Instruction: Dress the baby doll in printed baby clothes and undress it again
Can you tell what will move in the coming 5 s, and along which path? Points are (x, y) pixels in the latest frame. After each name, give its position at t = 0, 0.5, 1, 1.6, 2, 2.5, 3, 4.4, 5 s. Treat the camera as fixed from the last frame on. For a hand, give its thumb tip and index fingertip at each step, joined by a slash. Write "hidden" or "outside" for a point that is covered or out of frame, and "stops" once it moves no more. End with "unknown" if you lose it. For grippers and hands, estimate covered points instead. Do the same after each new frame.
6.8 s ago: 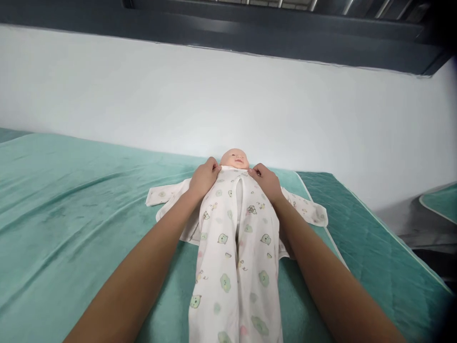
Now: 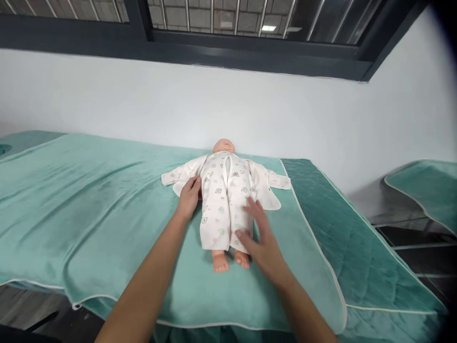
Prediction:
left hand: (202, 178)/(204, 180) (197, 180)/(199, 190) stops
right hand: (241, 231)/(244, 209) (230, 245)/(223, 247) (234, 265)/(224, 258) (251, 252)/(244, 250) (262, 273)/(249, 261) (250, 265)/(243, 253) (247, 259)/(247, 255) (235, 265)/(233, 246) (243, 262)/(235, 262)

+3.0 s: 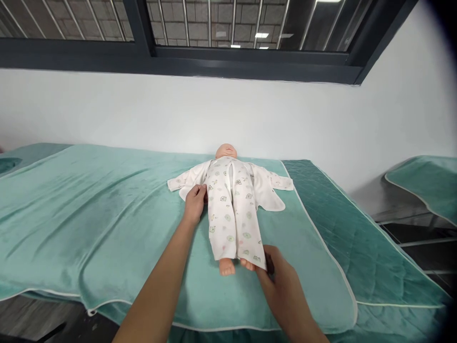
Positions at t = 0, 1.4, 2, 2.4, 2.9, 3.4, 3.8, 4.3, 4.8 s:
left hand: (207, 185)/(206, 195) (207, 185)/(206, 195) (207, 185)/(206, 195) (206, 185)/(206, 195) (206, 186)/(205, 195) (206, 186)/(205, 195) (206, 186)/(206, 196) (209, 167)/(209, 166) (219, 157)/(216, 163)
right hand: (256, 258)/(256, 254) (245, 265)/(242, 246) (252, 261)/(245, 261) (249, 265)/(242, 254) (237, 262)/(232, 260) (238, 260)/(230, 248) (241, 261)/(231, 261) (248, 173)/(246, 169) (235, 157)/(237, 163)

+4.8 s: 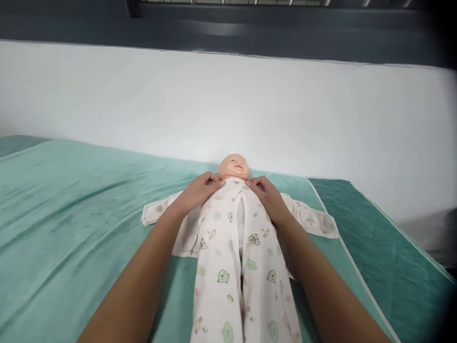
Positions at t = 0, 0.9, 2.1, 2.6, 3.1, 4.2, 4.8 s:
white printed baby pants: (241, 257) (243, 284) (242, 275) (243, 280) (241, 287) (241, 305) (241, 305)
white printed baby shirt: (293, 210) (293, 210) (293, 210) (293, 210) (293, 210) (289, 228) (238, 225)
left hand: (224, 181)/(219, 187) (209, 195)/(214, 190) (227, 269)/(230, 253) (215, 264)/(221, 255) (195, 284)/(213, 281) (168, 243)/(154, 241) (225, 303)/(230, 296)
right hand: (249, 182)/(252, 189) (268, 201)/(262, 190) (252, 286)/(240, 264) (256, 302)/(245, 266) (281, 289)/(267, 288) (314, 267)/(323, 273) (261, 313)/(269, 321)

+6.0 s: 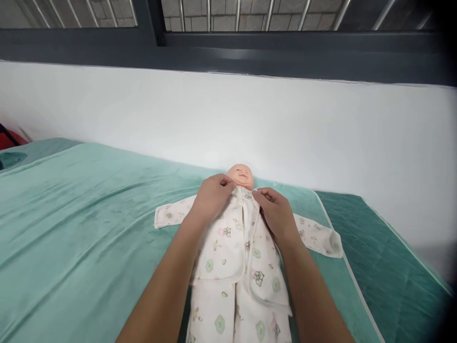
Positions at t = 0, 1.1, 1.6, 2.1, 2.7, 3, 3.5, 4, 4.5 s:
white printed baby shirt: (242, 233) (246, 236) (246, 236) (246, 236) (246, 236) (245, 236) (241, 244) (243, 239) (243, 240)
left hand: (236, 183)/(236, 187) (241, 188)/(244, 190) (242, 190)/(245, 191) (245, 194)/(242, 182) (240, 191)/(248, 191) (234, 194)/(246, 192) (240, 211)/(244, 209) (240, 211)/(240, 211) (241, 209)/(243, 214)
right hand: (254, 190)/(255, 198) (251, 191)/(246, 189) (247, 193)/(245, 191) (243, 197)/(246, 194) (249, 196)/(248, 196) (251, 198)/(245, 196) (245, 218)/(249, 215) (250, 212)/(250, 213) (247, 213)/(247, 208)

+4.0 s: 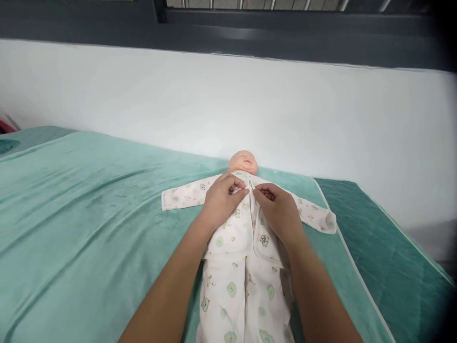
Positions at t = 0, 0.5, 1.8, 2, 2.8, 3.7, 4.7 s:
white printed baby shirt: (248, 215) (249, 216) (245, 213) (245, 220) (248, 221) (246, 224) (244, 223)
left hand: (245, 190)/(245, 190) (246, 187)/(248, 192) (248, 201)/(244, 203) (249, 212)/(247, 212) (252, 211)/(247, 213) (255, 213)/(249, 208) (254, 213)/(248, 206)
right hand: (255, 190)/(254, 192) (253, 190)/(252, 187) (258, 218)/(263, 215) (257, 218)/(259, 220) (253, 205)/(258, 217) (252, 198)/(253, 214) (251, 212)/(252, 210)

